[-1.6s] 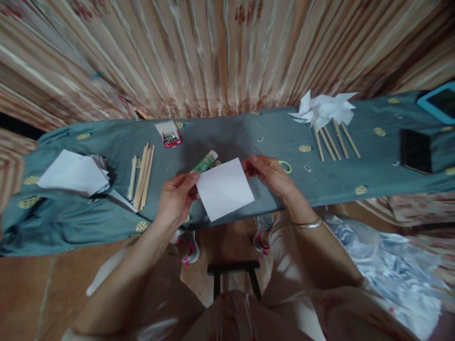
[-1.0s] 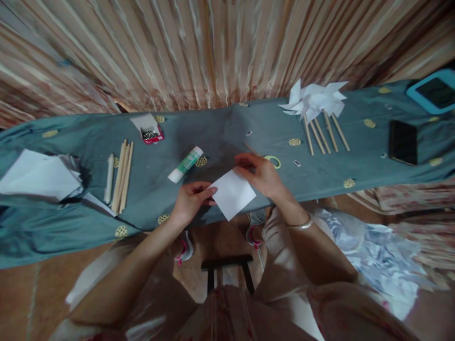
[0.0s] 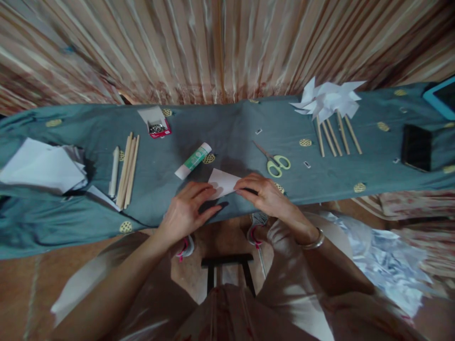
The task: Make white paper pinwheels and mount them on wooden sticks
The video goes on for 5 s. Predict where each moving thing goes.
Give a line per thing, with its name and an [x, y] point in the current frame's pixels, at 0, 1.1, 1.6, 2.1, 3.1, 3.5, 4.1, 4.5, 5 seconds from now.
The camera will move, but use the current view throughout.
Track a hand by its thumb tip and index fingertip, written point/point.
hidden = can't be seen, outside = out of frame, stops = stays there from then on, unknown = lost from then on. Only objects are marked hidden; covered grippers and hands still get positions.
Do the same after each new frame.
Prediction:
white paper square: [223, 184] [219, 182] [219, 181] [219, 180] [221, 180] [221, 182] [220, 182] [220, 186] [233, 181]
left hand: [218, 206]/[214, 192] [224, 217]/[231, 197] [224, 218]/[230, 196] [224, 218]/[229, 196] [224, 218]/[228, 196] [215, 222]/[221, 202] [201, 217]/[200, 212] [210, 203]/[215, 178] [223, 190]/[236, 184]
right hand: [237, 191]/[232, 193] [229, 178]/[230, 181] [229, 177]/[230, 180] [229, 176]/[230, 180] [228, 186]/[232, 174] [246, 178]/[244, 171] [250, 176]/[244, 173] [232, 189]/[233, 188] [242, 186]/[235, 192]

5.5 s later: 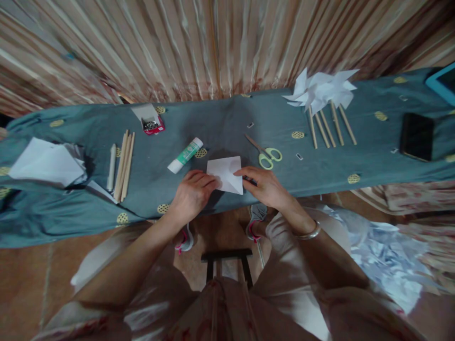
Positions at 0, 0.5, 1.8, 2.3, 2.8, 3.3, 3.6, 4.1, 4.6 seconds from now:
white paper square: [225, 174] [224, 180] [219, 178] [223, 177] [218, 174] stops
left hand: [212, 186]/[219, 185] [213, 194]/[218, 189] [209, 191]/[213, 192] [208, 194]/[220, 176] [223, 210]/[229, 186] [221, 210]/[227, 186] [220, 209]/[227, 186] stops
right hand: [244, 181]/[232, 178] [237, 180]/[234, 183] [231, 179]/[229, 179] [228, 176]/[225, 173] stops

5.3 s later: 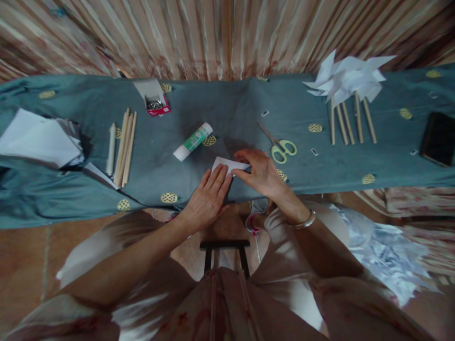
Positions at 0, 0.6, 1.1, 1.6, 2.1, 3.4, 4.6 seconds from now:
white paper square: [227, 166] [227, 166] [228, 166] [226, 169] [224, 171] [222, 170] [229, 156]
left hand: [227, 203]/[232, 174] [227, 203]/[231, 175] [222, 202]/[230, 177] [217, 204]/[225, 180] [204, 211]/[212, 187] [207, 213]/[217, 193] [224, 161]/[221, 156]
right hand: [232, 170]/[232, 160] [232, 171]/[232, 158] [237, 171]/[234, 157] [243, 167]/[238, 155] [252, 166]/[243, 154] [246, 167]/[245, 146] [248, 161]/[244, 160]

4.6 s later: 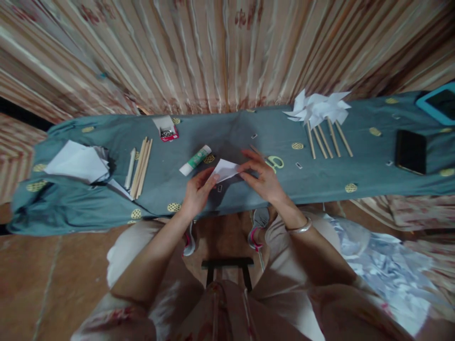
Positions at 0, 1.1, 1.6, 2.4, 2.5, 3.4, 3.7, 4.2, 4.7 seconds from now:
white paper square: [225, 170] [227, 159] [208, 145] [214, 149] [214, 149] [214, 150] [213, 151] [216, 152] [217, 152]
green-handled scissors: [267, 159] [260, 160] [247, 170] [238, 178] stops
left hand: [220, 174]/[219, 171] [220, 163]/[218, 167] [202, 149]/[200, 155] [205, 152]/[204, 161] [206, 152]/[204, 161] [206, 154]/[204, 163] [206, 155]/[204, 163] [210, 156]/[207, 162] [212, 157]/[209, 162]
right hand: [241, 174]/[238, 173] [262, 165]/[262, 161] [250, 176]/[243, 171] [240, 189]/[231, 184] stops

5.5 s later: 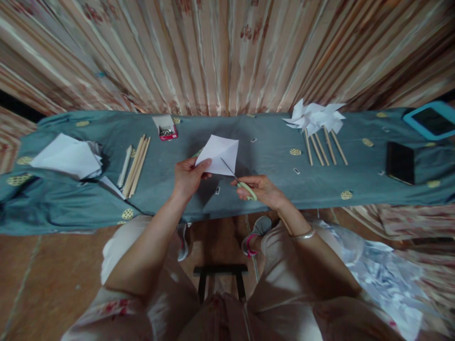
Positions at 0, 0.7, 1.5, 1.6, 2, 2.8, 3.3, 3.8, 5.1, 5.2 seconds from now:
white paper square: [218, 154] [218, 155] [230, 177] [230, 179] [222, 157] [211, 155] [201, 147] stops
green-handled scissors: [237, 180] [237, 180] [254, 164] [243, 162] [242, 151] [235, 153] [233, 181] [229, 187] [227, 185] [226, 184]
left hand: [213, 159]/[210, 165] [213, 158]/[208, 164] [222, 176]/[217, 181] [222, 178]/[218, 181] [212, 156]/[213, 152] [217, 161]/[212, 159] [207, 152]/[200, 155] [207, 152]/[201, 150] [209, 157]/[205, 161] [209, 157]/[205, 162]
right hand: [235, 192]/[231, 186] [234, 193]/[231, 187] [242, 171]/[244, 155] [239, 172]/[237, 159] [230, 161]/[233, 150] [219, 160]/[226, 154] [226, 192]/[227, 189] [224, 201]/[225, 199] [219, 200]/[222, 196] [219, 200]/[222, 196]

